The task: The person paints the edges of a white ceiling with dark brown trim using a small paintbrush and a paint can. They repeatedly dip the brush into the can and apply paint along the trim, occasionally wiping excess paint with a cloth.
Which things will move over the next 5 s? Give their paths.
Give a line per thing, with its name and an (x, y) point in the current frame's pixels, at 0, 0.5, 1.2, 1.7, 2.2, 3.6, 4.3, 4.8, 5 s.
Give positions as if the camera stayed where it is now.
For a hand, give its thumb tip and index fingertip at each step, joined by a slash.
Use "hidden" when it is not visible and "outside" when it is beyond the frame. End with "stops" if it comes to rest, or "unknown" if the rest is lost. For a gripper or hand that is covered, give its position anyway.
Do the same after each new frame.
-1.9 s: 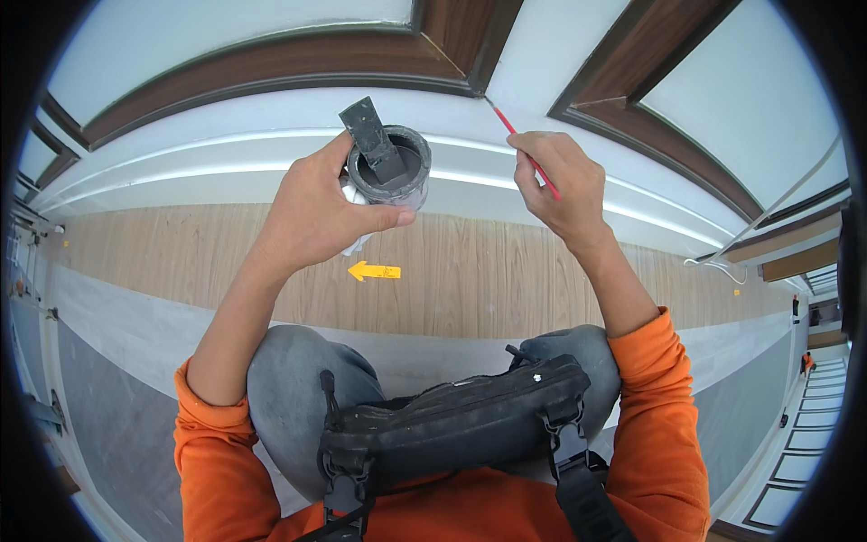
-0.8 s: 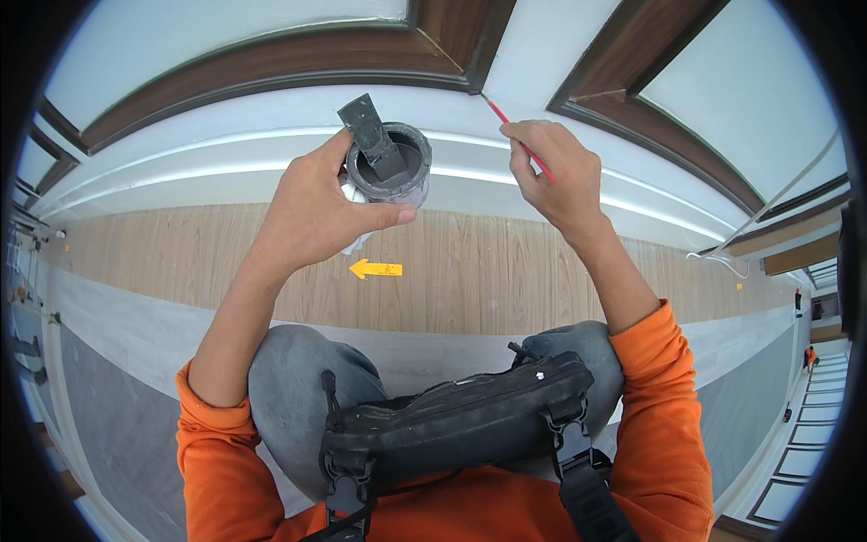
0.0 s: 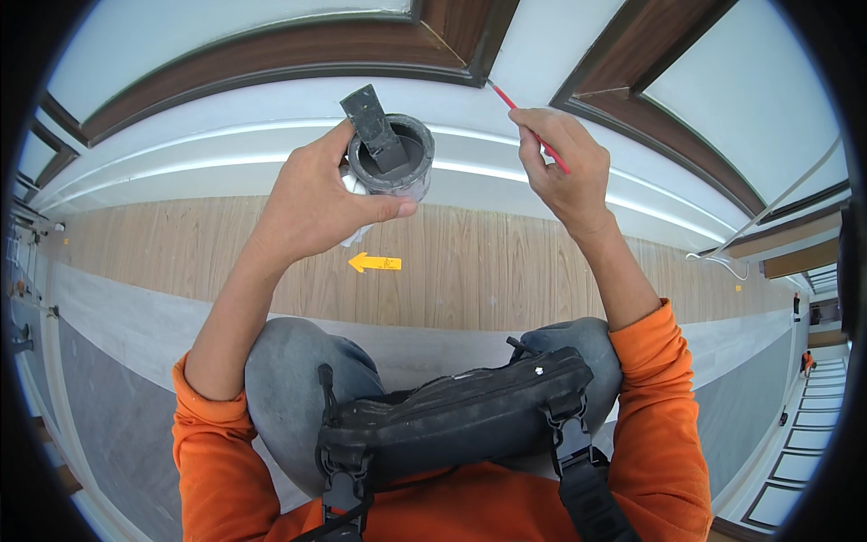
small paint can with stir stick and cloth: (392, 156) (429, 188) (419, 178) (426, 161) (465, 130) (441, 152) stops
thin red paintbrush: (530, 127) (559, 153) (558, 158) (535, 136) (556, 122) (551, 118) (541, 115) (536, 112) (529, 111)
left hand: (410, 209)/(378, 152) (423, 237)/(400, 172) (429, 232)/(403, 171) (442, 209)/(409, 159) (478, 176)/(446, 129) (445, 196)/(412, 143) stops
right hand: (529, 128)/(522, 117) (566, 135)/(541, 151) (570, 142)/(541, 148) (559, 126)/(544, 131) (585, 123)/(571, 121) (554, 116)/(544, 106) (533, 121)/(528, 105) (527, 118)/(522, 104) (519, 120)/(515, 103)

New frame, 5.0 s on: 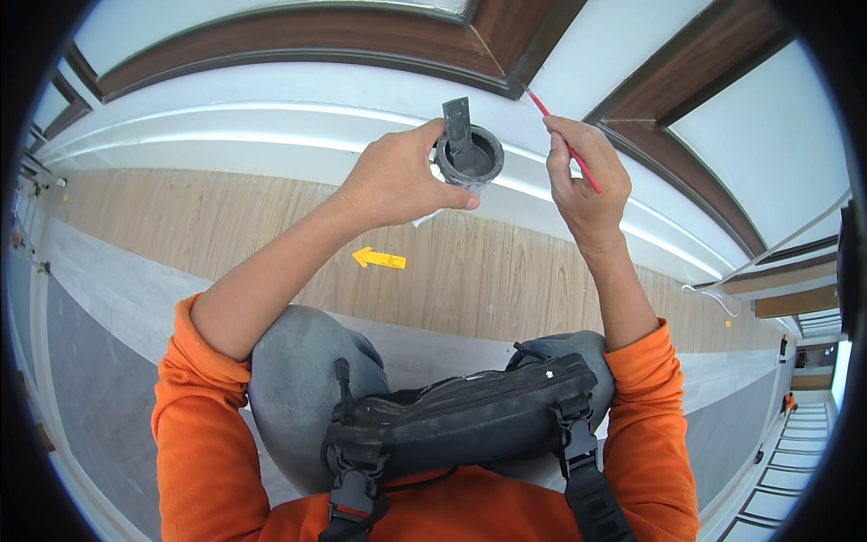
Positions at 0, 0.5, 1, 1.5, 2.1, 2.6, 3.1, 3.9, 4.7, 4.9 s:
small paint can with stir stick and cloth: (469, 159) (455, 148) (448, 138) (450, 138) (449, 142) (447, 144) (405, 134) (329, 153) (337, 159) (343, 160)
thin red paintbrush: (561, 135) (549, 139) (528, 142) (533, 139) (531, 144) (531, 146) (510, 149) (415, 131) (427, 111) (430, 121)
left hand: (468, 208)/(440, 147) (458, 198)/(429, 137) (451, 192)/(426, 135) (453, 197)/(425, 136) (452, 194)/(426, 137) (452, 194)/(423, 136) (412, 183)/(383, 125) (349, 194)/(325, 145) (355, 203)/(328, 153) (361, 204)/(336, 155)
right hand: (550, 142)/(548, 126) (547, 142)/(539, 124) (525, 154)/(514, 141) (527, 150)/(519, 137) (529, 154)/(519, 143) (527, 153)/(518, 142) (504, 164)/(496, 149) (442, 134)/(444, 131) (454, 115)/(458, 108) (450, 124)/(455, 119)

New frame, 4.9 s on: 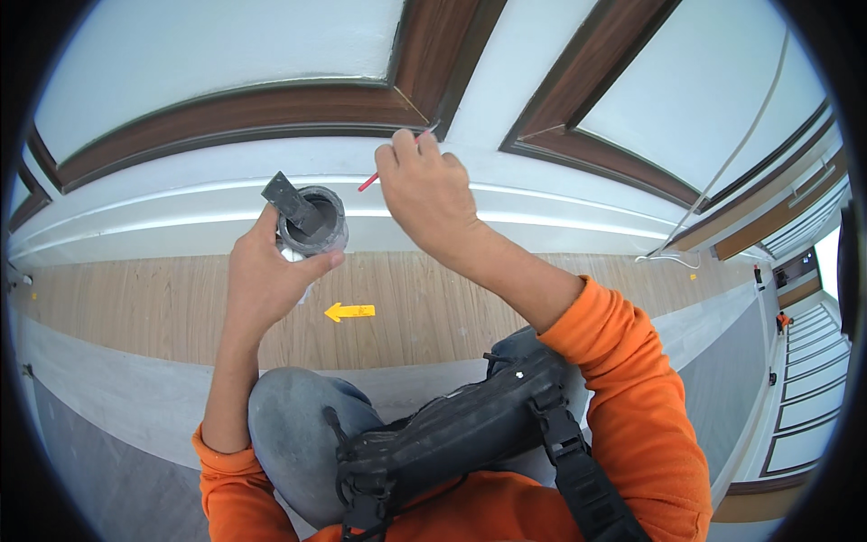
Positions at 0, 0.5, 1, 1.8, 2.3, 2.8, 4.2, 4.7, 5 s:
small paint can with stir stick and cloth: (312, 222) (373, 206) (419, 230) (410, 231) (405, 228) (418, 186) (425, 201) stops
thin red paintbrush: (378, 175) (537, 118) (518, 198) (496, 192) (495, 187) (510, 157) stops
left hand: (336, 258)/(304, 219) (393, 241)/(364, 203) (424, 267)/(395, 219) (414, 271)/(382, 229) (410, 269)/(378, 227) (434, 218)/(404, 185) (439, 234)/(410, 202) stops
right hand: (395, 174)/(399, 169) (556, 110)/(540, 111) (520, 183)/(509, 197) (501, 176)/(488, 186) (507, 170)/(494, 181) (541, 158)/(525, 153) (505, 152)/(497, 147) stops

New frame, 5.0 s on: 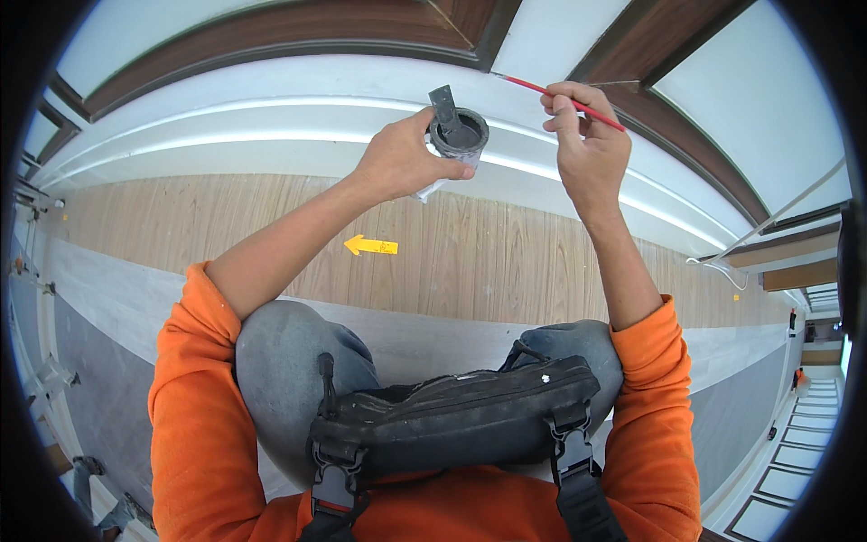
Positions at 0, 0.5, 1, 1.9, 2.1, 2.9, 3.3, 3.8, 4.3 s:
thin red paintbrush: (561, 99) (564, 91) (561, 93) (546, 97) (552, 95) (530, 106) (539, 100) (560, 89) (543, 99)
right hand: (557, 98)/(548, 88) (560, 92)/(555, 82) (557, 94)/(550, 84) (547, 105)/(545, 94) (546, 101)/(545, 90) (525, 112)/(523, 98) (533, 106)/(530, 92) (552, 95)/(552, 81) (532, 106)/(532, 93)

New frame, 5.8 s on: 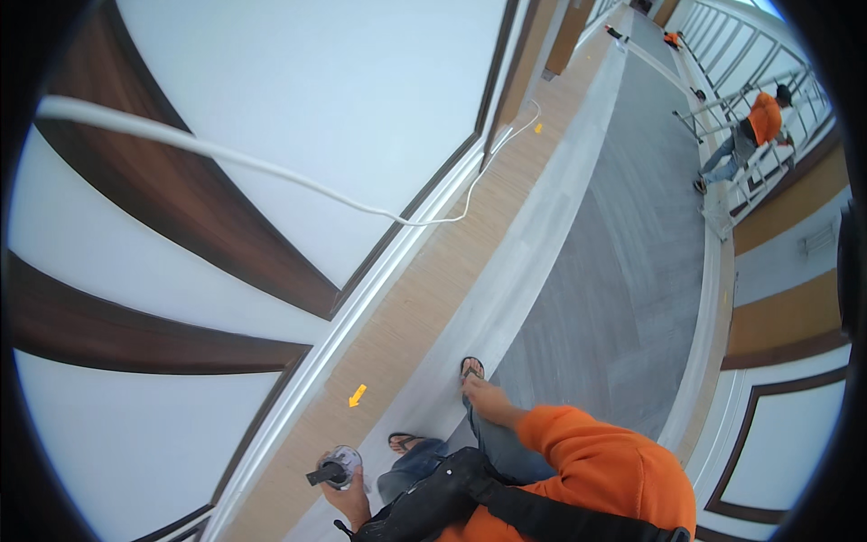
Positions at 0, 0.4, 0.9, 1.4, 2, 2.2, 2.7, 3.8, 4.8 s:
small paint can with stir stick and cloth: (339, 467) (338, 530) (360, 533) outside outside outside outside (253, 489) (269, 468)
thin red paintbrush: hidden hidden hidden (517, 333) (467, 353) (465, 368) (346, 443) (262, 446) (267, 434)
left hand: (360, 470)/(324, 457) (351, 484)/(313, 475) (376, 526)/(349, 529) outside outside outside outside (263, 495)/(250, 481) (276, 473)/(266, 461)
right hand: (467, 396)/(461, 390) (552, 386)/(551, 384) (532, 347)/(534, 351) (507, 332)/(508, 336) (459, 348)/(464, 348) (461, 364)/(465, 365) (341, 444)/(346, 441) (261, 440)/(264, 444) (263, 428)/(268, 430)

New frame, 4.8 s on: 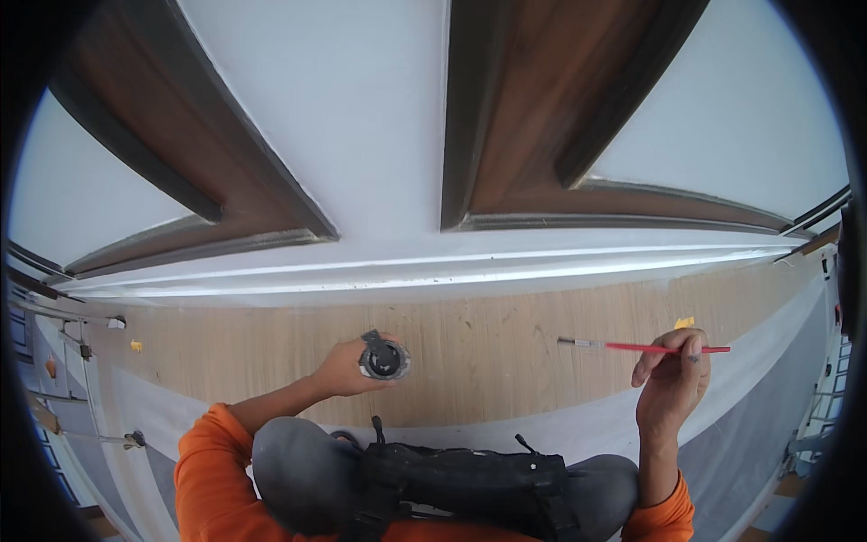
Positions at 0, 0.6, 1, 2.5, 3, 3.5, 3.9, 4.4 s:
small paint can with stir stick and cloth: (383, 359) (442, 330) (476, 358) (503, 294) stops
thin red paintbrush: (645, 348) (615, 313) (565, 405) (651, 237) (657, 239) (661, 242) (663, 243) (669, 251)
left hand: (391, 383)/(394, 341) (442, 375)/(443, 299) (461, 403)/(468, 337) (518, 344)/(496, 280) stops
right hand: (700, 334)/(670, 345) (698, 314)/(653, 302) (555, 405)/(555, 395) (692, 263)/(668, 241) (693, 263)/(672, 241) (692, 261)/(674, 240) (694, 261)/(672, 239) (697, 267)/(676, 243)

